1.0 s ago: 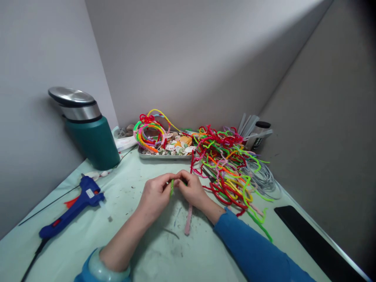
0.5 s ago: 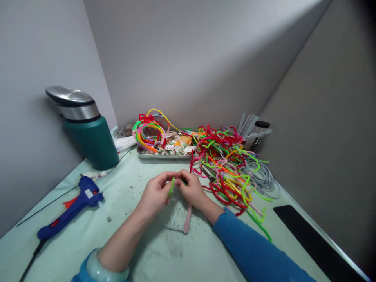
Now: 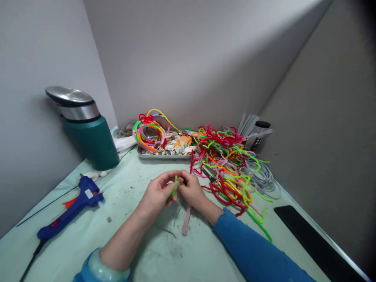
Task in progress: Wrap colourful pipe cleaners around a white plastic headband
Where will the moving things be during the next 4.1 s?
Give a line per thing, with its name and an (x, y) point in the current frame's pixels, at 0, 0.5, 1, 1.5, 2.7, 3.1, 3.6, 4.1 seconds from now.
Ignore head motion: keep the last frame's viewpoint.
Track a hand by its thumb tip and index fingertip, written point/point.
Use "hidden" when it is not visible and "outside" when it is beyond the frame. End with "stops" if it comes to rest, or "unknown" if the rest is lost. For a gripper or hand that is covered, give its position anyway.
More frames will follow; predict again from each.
white headband partly wrapped in pink and green: (179, 181) (176, 181) stops
lime green pipe cleaner: (175, 190) (167, 201) (168, 202) (144, 182) (142, 184) (145, 182) (147, 177) (145, 180)
left hand: (180, 181)/(181, 173) (170, 181)/(174, 180) (169, 183)/(170, 185) (169, 180)/(166, 190) (170, 180)/(163, 192) (170, 180)/(167, 188) (168, 183)/(174, 181) (168, 182)/(173, 176)

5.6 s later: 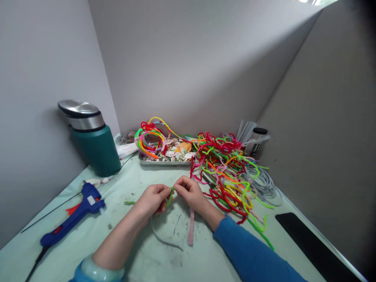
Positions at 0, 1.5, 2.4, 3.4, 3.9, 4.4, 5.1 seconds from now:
lime green pipe cleaner: (169, 200) (162, 202) (160, 201) (161, 188) (165, 193) (171, 190) (149, 188)
left hand: (174, 188)/(171, 198) (173, 186)/(167, 198) (171, 186)/(167, 187) (167, 183)/(170, 179) (169, 188)/(172, 177) (171, 183)/(175, 173) (171, 186)/(167, 196)

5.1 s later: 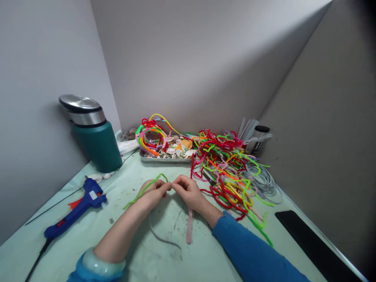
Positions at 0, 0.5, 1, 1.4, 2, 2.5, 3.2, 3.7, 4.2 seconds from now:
white headband partly wrapped in pink and green: (173, 186) (173, 190) (172, 190) (171, 190) (170, 184) (171, 184) (166, 166) (148, 152) (171, 174)
lime green pipe cleaner: (150, 184) (142, 183) (140, 187) (142, 187) (148, 183) (158, 186) (122, 183) (148, 172) (159, 189)
left hand: (172, 183)/(168, 192) (170, 183)/(166, 190) (169, 186)/(164, 192) (169, 185)/(168, 183) (167, 178)/(165, 187) (168, 185)/(173, 187) (159, 171)/(160, 172) (147, 165)/(148, 162) (165, 177)/(166, 181)
right hand: (173, 185)/(174, 188) (175, 183)/(174, 189) (172, 190)/(174, 191) (171, 188)/(173, 190) (170, 185)/(172, 187) (171, 184)/(174, 187) (187, 169)/(180, 176) (194, 169)/(188, 169) (190, 170)/(184, 173)

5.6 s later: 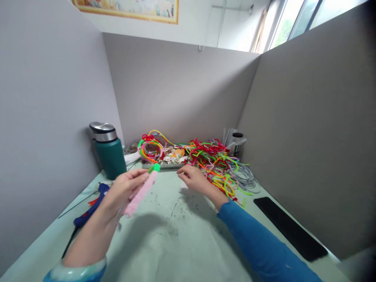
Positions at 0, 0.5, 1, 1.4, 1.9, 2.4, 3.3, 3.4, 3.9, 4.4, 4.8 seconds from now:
white headband partly wrapped in pink and green: (154, 168) (175, 180) (173, 182) stops
lime green pipe cleaner: (151, 170) (150, 180) (169, 188) (169, 188) (170, 190) (170, 189) (170, 194) (170, 194) (157, 190) (166, 179) (166, 177)
left hand: (151, 175)/(152, 175) (172, 180)/(173, 184) (171, 182)/(171, 187) (172, 181)/(172, 190) (170, 188)/(169, 191) (170, 186)/(170, 186) (175, 190)/(170, 186) (175, 191)/(171, 186) (169, 176)/(170, 188) (172, 192)/(170, 186) (171, 184)/(171, 186)
right hand: (181, 174)/(179, 175) (174, 177)/(174, 180) (174, 182)/(172, 182) (174, 183)/(170, 183) (174, 184)/(170, 184) stops

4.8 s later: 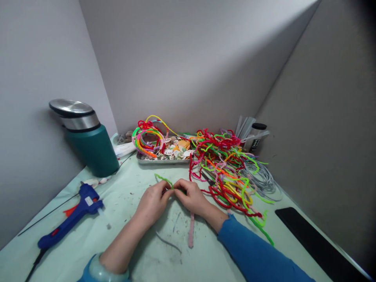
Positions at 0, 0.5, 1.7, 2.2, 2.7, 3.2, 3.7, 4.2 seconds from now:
lime green pipe cleaner: (165, 180) (158, 181) (158, 179) (163, 229) (165, 221) (171, 206) (165, 181) (164, 179)
left hand: (172, 190)/(171, 192) (171, 188)/(168, 195) (170, 191)/(177, 188) (170, 191)/(172, 192) (171, 192)/(173, 196) (169, 197)/(172, 197) (175, 193)/(174, 196) (174, 189)/(171, 199)

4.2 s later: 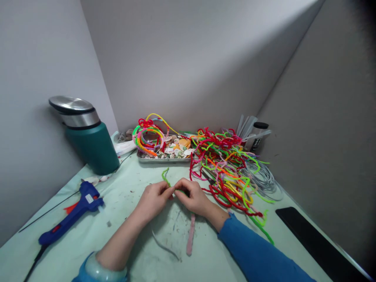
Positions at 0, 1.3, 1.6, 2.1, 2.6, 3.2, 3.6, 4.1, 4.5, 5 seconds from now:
lime green pipe cleaner: (164, 177) (169, 176) (181, 180) (177, 193) (177, 195) (177, 197) (175, 193) (172, 215) (183, 212) (185, 205)
left hand: (175, 187)/(171, 197) (172, 189)/(178, 185) (173, 188)/(178, 188) (175, 188)/(176, 190) (178, 187)/(174, 194) (178, 187)/(173, 197) (177, 183)/(172, 193) (175, 184)/(170, 193) (177, 184)/(171, 198) (174, 191)/(174, 193)

